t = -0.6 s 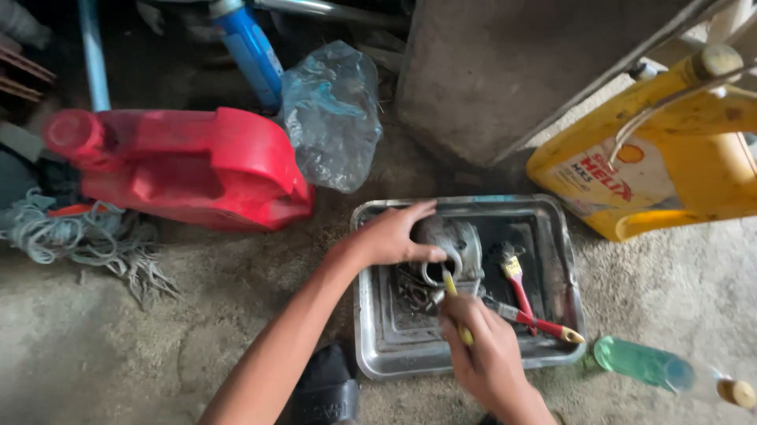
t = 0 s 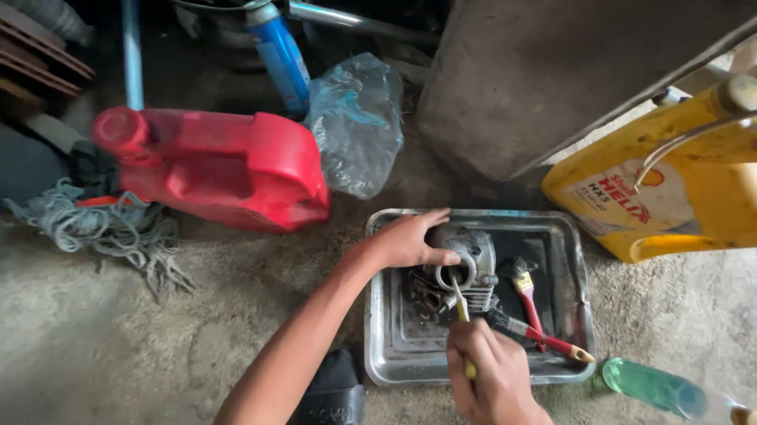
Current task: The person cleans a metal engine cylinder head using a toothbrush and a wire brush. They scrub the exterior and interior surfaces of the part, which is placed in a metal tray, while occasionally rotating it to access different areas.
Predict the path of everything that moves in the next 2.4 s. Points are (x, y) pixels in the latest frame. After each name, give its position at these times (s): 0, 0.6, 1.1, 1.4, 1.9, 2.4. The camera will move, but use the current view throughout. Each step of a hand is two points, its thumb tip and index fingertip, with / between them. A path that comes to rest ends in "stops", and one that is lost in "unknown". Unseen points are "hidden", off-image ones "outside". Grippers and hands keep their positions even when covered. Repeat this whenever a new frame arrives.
yellow toothbrush: (464, 319) (481, 328) (492, 314) (492, 305) (490, 311) (483, 325)
right hand: (455, 347)/(456, 346) (480, 359)/(481, 355) (502, 336)/(494, 329) (500, 317)/(498, 309) (494, 326)/(492, 312) (489, 340)/(481, 316)

